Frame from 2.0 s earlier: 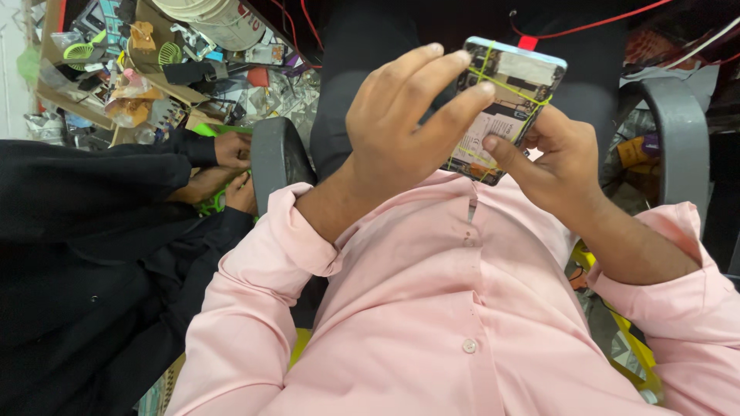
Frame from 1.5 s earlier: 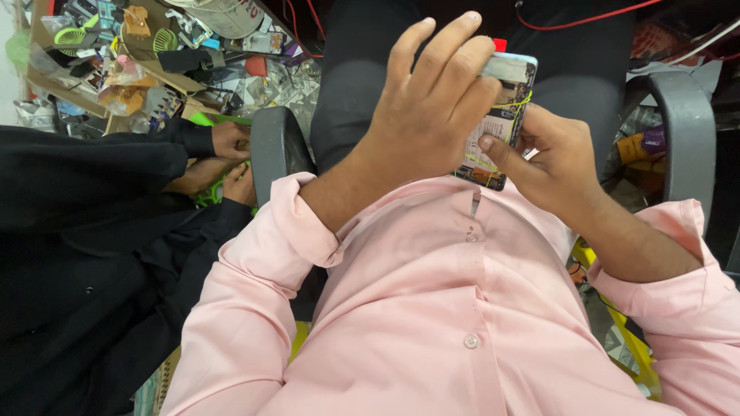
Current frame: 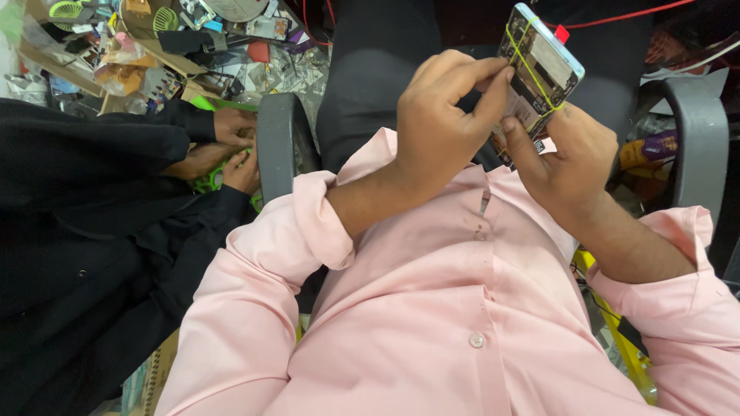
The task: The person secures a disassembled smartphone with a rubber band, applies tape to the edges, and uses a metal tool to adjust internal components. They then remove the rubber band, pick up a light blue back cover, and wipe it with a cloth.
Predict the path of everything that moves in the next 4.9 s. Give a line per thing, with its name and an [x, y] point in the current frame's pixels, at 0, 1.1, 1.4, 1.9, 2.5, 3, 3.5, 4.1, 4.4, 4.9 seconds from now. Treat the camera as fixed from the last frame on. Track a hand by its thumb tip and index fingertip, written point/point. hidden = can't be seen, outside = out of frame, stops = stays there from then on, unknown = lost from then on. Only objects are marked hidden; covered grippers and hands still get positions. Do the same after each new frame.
disassembled smartphone: [534, 79] [524, 89] [506, 98] [508, 101] [496, 101] [485, 100] [487, 92] [485, 85] [506, 95] [518, 105]
yellow rubber band: [530, 72] [518, 90] [499, 96] [498, 99] [499, 104] [506, 119] [502, 116] [514, 134] [550, 140] [569, 98]
left hand: [506, 77]/[503, 64] [487, 50]/[497, 60] [470, 46]/[478, 57] [466, 47]/[469, 60] [474, 63]/[460, 80] [486, 86]/[468, 95] [481, 88]/[462, 98] [491, 144]/[501, 141] [534, 149]/[542, 133] [517, 95]/[525, 80]
right hand: [510, 118]/[522, 108] [514, 120]/[537, 133] [507, 130]/[519, 106] [509, 133]/[523, 120] [512, 128]/[516, 104] [513, 132]/[516, 103] [511, 124]/[516, 95] [505, 138]/[517, 96] [510, 141]/[521, 128] [523, 121]/[517, 102]

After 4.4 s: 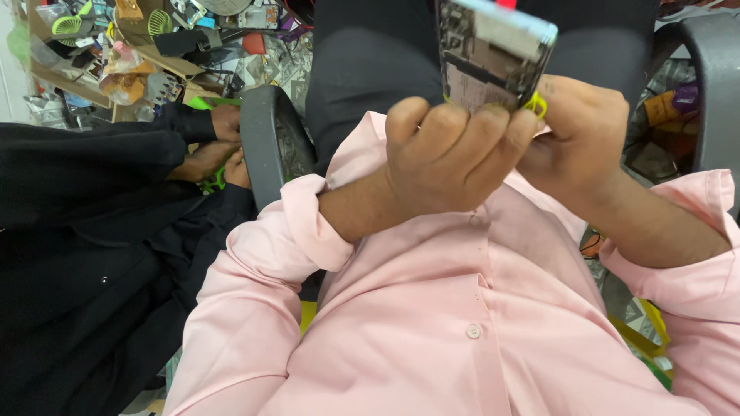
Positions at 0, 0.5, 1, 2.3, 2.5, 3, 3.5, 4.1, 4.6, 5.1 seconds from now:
disassembled smartphone: [491, 60] [506, 69] [457, 51] [436, 44] [405, 31] [435, 35] [462, 58] [467, 59] [453, 52] [459, 44]
yellow rubber band: [534, 106] [562, 55] [489, 93] [475, 122] [488, 125] [521, 134] hidden hidden hidden hidden
yellow rubber band: hidden [487, 131] [457, 96] [436, 90] [421, 56] [454, 61] [470, 103] [477, 112] [460, 110] [462, 109]
left hand: [518, 119]/[525, 100] [502, 58]/[512, 40] [445, 19]/[455, 12] [398, 6]/[402, 1] outside/[374, 9] outside [419, 18]/[438, 34] [422, 28]/[431, 35] [394, 26]/[400, 21] [410, 23]/[411, 21]
right hand: [501, 110]/[511, 95] [512, 87]/[505, 67] [518, 74]/[495, 72] [486, 164]/[494, 159] [471, 200]/[478, 192] [527, 121]/[525, 134] [561, 49]/[515, 91] [546, 64]/[492, 107] [518, 123]/[487, 116] [468, 121]/[470, 127]

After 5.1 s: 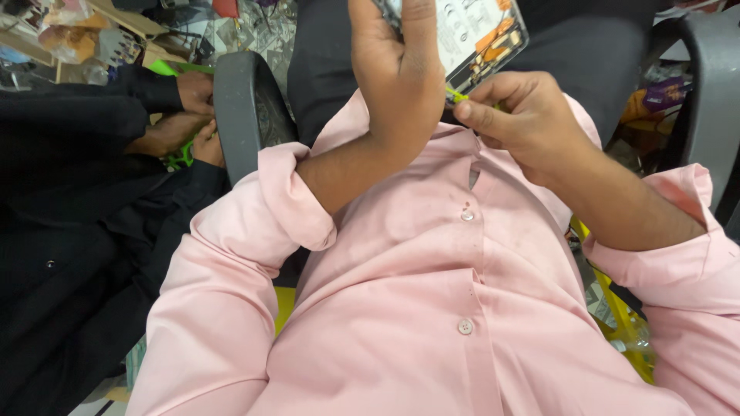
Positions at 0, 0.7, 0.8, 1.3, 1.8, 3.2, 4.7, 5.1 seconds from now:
disassembled smartphone: [465, 25] outside outside outside outside outside outside outside
yellow rubber band: hidden [514, 98] [537, 54] outside outside stops
yellow rubber band: [458, 96] [572, 51] outside hidden hidden hidden hidden hidden
right hand: [464, 110]/[465, 115] [536, 110]/[521, 96] [573, 63]/[555, 34] outside outside outside unknown

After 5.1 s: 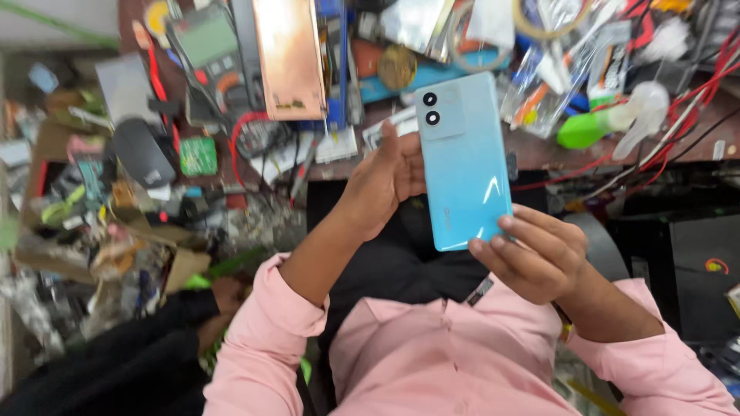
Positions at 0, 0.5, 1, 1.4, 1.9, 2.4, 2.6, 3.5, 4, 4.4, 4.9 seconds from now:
light blue phone back cover: [465, 162] [441, 210] [442, 199] [447, 200] [449, 203] [425, 201] [394, 234] [382, 208] [389, 216] [382, 211] [399, 226]
left hand: [401, 130]/[447, 140] [396, 199]/[424, 211] [409, 210]/[427, 210] [425, 227]/[434, 225] [428, 230]/[434, 214] [437, 250]/[396, 179] [422, 253]/[420, 178] [322, 202]/[422, 172] [341, 213]/[422, 172] [332, 211]/[419, 170] [342, 229]/[443, 221]
right hand: [477, 231]/[480, 239] [496, 278]/[488, 281] [483, 265]/[478, 267] [482, 262]/[477, 265] [489, 264]/[491, 268] [465, 253]/[458, 230] [444, 271]/[439, 247] [602, 216]/[604, 227] unknown

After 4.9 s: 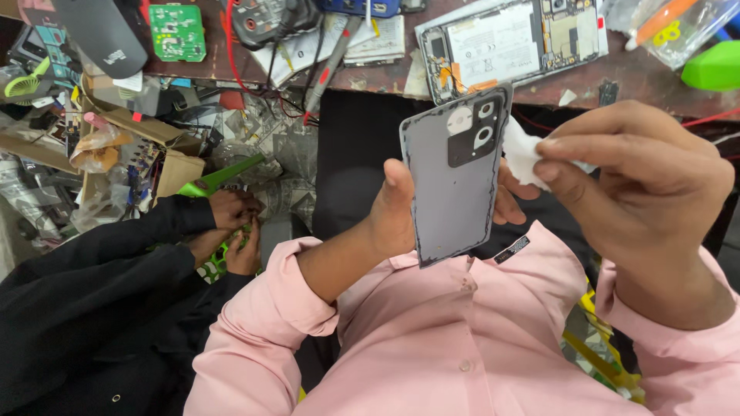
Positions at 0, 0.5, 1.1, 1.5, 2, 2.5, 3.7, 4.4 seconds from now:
light blue phone back cover: [454, 173] [483, 185] [490, 188] [487, 174] [471, 172] [460, 176] [478, 160] [497, 166]
small white cloth: [526, 154] [519, 157] [522, 212] [548, 193] hidden hidden [583, 134] [553, 142]
left hand: [382, 170]/[508, 172] [438, 226]/[504, 134] [499, 269]/[495, 128] [479, 250]/[494, 118] [522, 226]/[508, 119] [507, 209]/[510, 123] [517, 223]/[492, 112] [471, 201]/[499, 138]
right hand: [543, 162]/[556, 140] [509, 169]/[528, 152] [511, 178]/[502, 158] [500, 164]/[503, 148] [543, 149]/[521, 158] [553, 144]/[529, 162] [571, 136]/[599, 134] [530, 157]/[539, 138]

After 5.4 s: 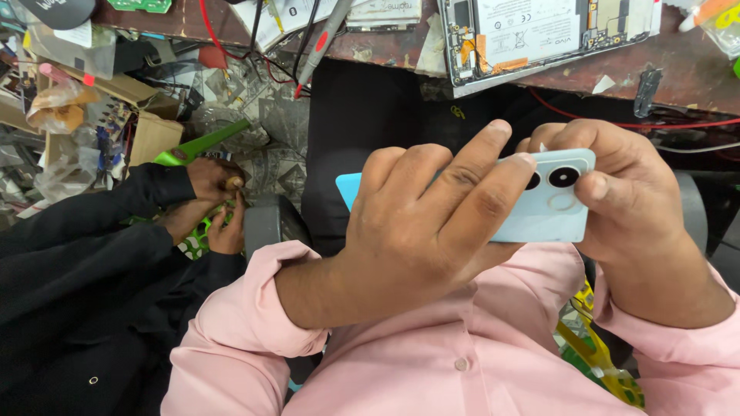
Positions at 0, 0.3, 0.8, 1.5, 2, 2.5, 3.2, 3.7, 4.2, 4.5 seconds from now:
light blue phone back cover: [480, 199] [471, 191] [476, 197] [452, 175] [458, 190] [457, 175] [468, 181] [513, 226] [499, 212] [499, 184]
small white cloth: [541, 150] [582, 206] [588, 206] [586, 180] [562, 142] [606, 128] [588, 116] [579, 128] [575, 141] [549, 126]
left hand: [510, 226]/[515, 161] [518, 216]/[520, 149] [516, 212]/[528, 149] [493, 176]/[508, 133] [510, 178]/[532, 166] [496, 170]/[516, 153] [494, 173]/[491, 195] [517, 298]/[538, 151] [495, 290]/[539, 166] [464, 271]/[524, 129]
right hand: [595, 181]/[563, 179] [589, 169]/[555, 171] [611, 169]/[560, 185] [575, 202]/[602, 178] [535, 158]/[591, 124] [601, 123]/[624, 111] [606, 112]/[616, 92] [602, 120]/[629, 104] [618, 121]/[635, 68] [559, 166]/[589, 83]

